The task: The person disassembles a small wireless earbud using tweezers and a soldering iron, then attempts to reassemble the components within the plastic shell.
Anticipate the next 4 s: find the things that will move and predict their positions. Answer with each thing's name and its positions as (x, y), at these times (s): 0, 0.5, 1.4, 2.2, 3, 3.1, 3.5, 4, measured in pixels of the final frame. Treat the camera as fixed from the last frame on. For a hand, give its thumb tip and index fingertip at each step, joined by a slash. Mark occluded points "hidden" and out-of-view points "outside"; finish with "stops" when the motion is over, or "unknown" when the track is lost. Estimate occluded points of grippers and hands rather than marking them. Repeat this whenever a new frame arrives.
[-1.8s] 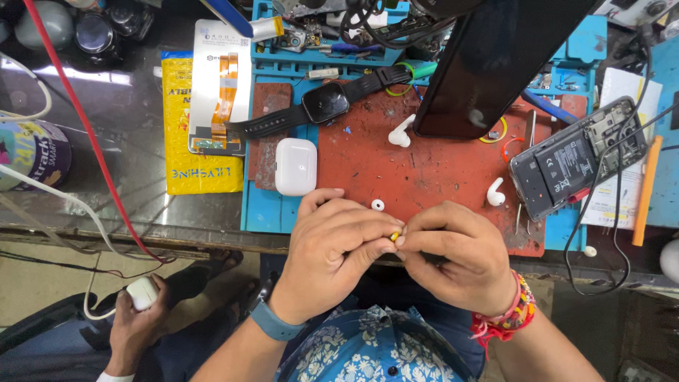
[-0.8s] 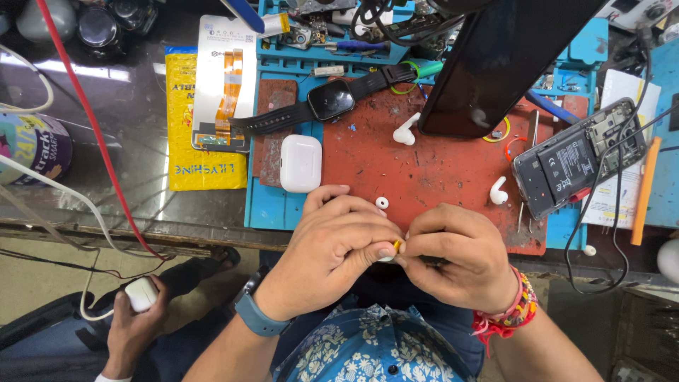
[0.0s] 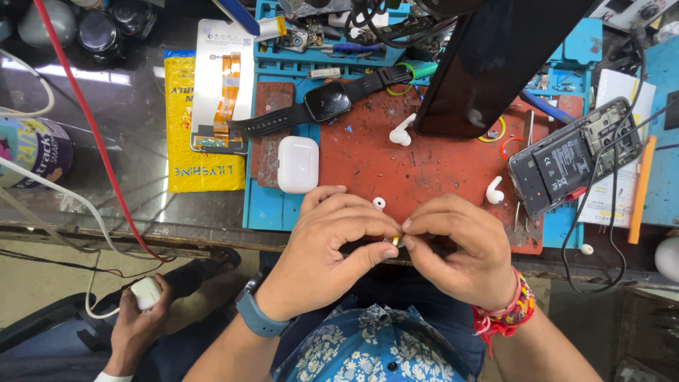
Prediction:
opened white earbud with yellow battery: (395, 242) (394, 234) (391, 222) (392, 225) stops
metal tweezers: (526, 159) (526, 159) (526, 159) (518, 176) (516, 192) (517, 190) (587, 219) (495, 264)
left hand: (394, 252)/(394, 237) (398, 246)/(388, 234) (392, 234)/(395, 219) (398, 235)/(393, 222) (394, 231)/(390, 223) (394, 231)/(390, 223) (390, 230)/(391, 222) (391, 235)/(389, 226)
right hand: (411, 239)/(412, 227) (410, 234)/(413, 223) (513, 200)/(528, 189) (551, 198)/(568, 197) (518, 205)/(523, 197) (520, 204)/(525, 198) (533, 240)/(554, 192) (432, 235)/(466, 225)

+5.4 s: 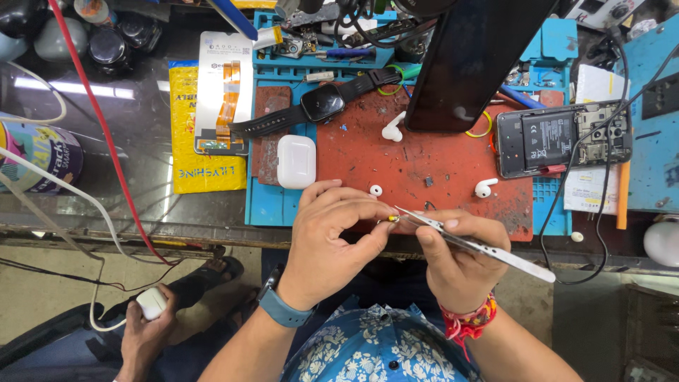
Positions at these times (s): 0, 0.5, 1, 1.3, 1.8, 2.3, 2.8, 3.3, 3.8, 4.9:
metal tweezers: (475, 245) (466, 254) (460, 257) (456, 257) (460, 255) (461, 255) (477, 245) (434, 227) (432, 232) (440, 229)
left hand: (387, 226)/(389, 216) (388, 230)/(387, 218) (389, 233)/(385, 221) (387, 232)/(384, 220) (389, 234)/(388, 220) (388, 232)/(389, 220) (385, 231)/(386, 219) (384, 232)/(377, 221) (383, 233)/(378, 218) (387, 230)/(367, 222)
right hand: (425, 232)/(452, 221) (420, 236)/(454, 229) (415, 240)/(447, 234) (411, 240)/(444, 233) (420, 241)/(449, 232) (421, 237)/(449, 230) (459, 242)/(457, 212) (409, 224)/(405, 213) (406, 228)/(404, 219) (406, 236)/(405, 224)

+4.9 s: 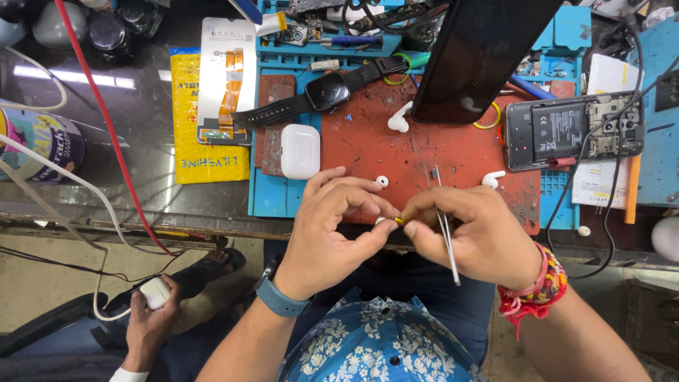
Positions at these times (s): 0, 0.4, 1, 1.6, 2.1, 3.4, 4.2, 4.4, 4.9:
opened white earbud with yellow battery: (389, 221) (391, 214) (386, 225) (387, 224) (384, 216) (400, 207) (398, 196) stops
metal tweezers: (446, 225) (446, 223) (444, 233) (441, 231) (442, 230) (465, 215) (469, 164) stops
left hand: (391, 226)/(372, 217) (398, 227)/(385, 212) (396, 240)/(394, 224) (387, 236)/(394, 224) (396, 230)/(393, 206) (387, 226)/(390, 212) (391, 214)/(389, 201) stops
right hand: (411, 232)/(410, 220) (410, 220)/(410, 208) (407, 231)/(409, 221) (405, 227)/(411, 220) (408, 221)/(410, 217) (434, 208)/(427, 192) (474, 141)/(500, 120) (577, 35)/(598, 9) outside

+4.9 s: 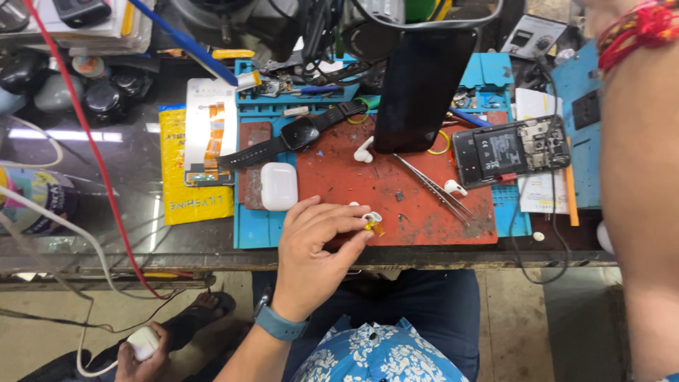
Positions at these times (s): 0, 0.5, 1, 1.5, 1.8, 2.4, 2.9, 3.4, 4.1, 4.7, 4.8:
opened white earbud with yellow battery: (372, 221) (371, 222) (375, 231) (365, 224) (369, 233) (362, 234) (365, 237) (366, 233) (368, 228) stops
green-handled soldering iron: hidden hidden (445, 199) (450, 204) (450, 190) (448, 180) (452, 184) (450, 188) (505, 192) (459, 252) (455, 252)
left hand: (367, 235)/(362, 226) (368, 234)/(363, 225) (367, 245)/(367, 236) (359, 232)/(358, 227) (368, 244)/(365, 235) (363, 241)/(352, 217) (367, 243)/(364, 225) (365, 240)/(361, 232) (367, 237)/(364, 235) (367, 231)/(361, 232) (366, 230)/(361, 231)
right hand: outside outside (387, 237)/(395, 242) (375, 244)/(401, 239) (383, 244)/(407, 227) (382, 238)/(409, 218) (383, 240)/(414, 228) (380, 239)/(406, 227) (565, 260)/(531, 200) (446, 257)/(467, 253) (443, 257)/(463, 254)

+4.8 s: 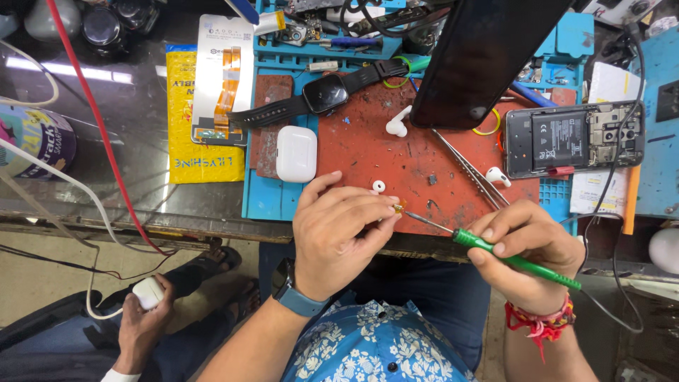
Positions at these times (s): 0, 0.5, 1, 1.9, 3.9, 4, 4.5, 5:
green-handled soldering iron: (490, 247) (486, 246) (482, 247) (483, 247) (482, 247) (482, 248) (502, 225) (386, 174)
right hand: (474, 251)/(500, 251) (469, 250)/(496, 253) (465, 251)/(492, 256) (465, 252)/(487, 265) (465, 253)/(484, 267) (466, 254)/(483, 267) (496, 238)/(512, 233) (403, 191)/(414, 170)

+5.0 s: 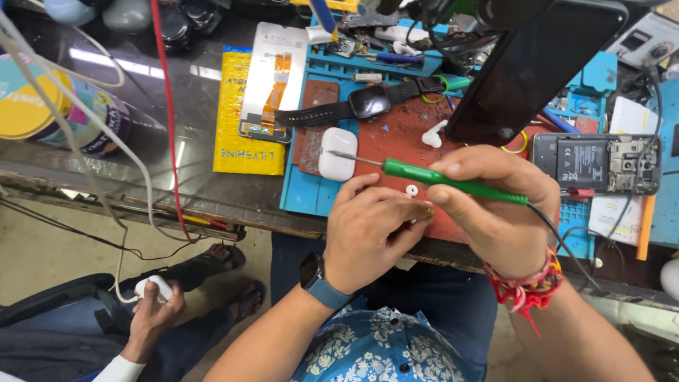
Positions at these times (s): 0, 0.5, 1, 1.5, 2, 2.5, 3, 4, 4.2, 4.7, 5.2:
green-handled soldering iron: (424, 176) (275, 153) (368, 136) (391, 161) (388, 162) (427, 160) (532, 250) (506, 256) stops
white earbud charging case: (337, 154) (329, 138) (361, 144) stops
left hand: (425, 223)/(422, 217) (418, 226)/(413, 205) (421, 217)/(417, 211) stops
right hand: (438, 193)/(452, 174) (307, 199)/(279, 181) (379, 171)/(362, 154) (393, 176)/(392, 154) (391, 174)/(388, 155) (425, 177)/(434, 161) (509, 245)/(531, 244) (489, 254)/(509, 256) (488, 253)/(508, 255) (483, 255)/(503, 261) (484, 256)/(503, 262)

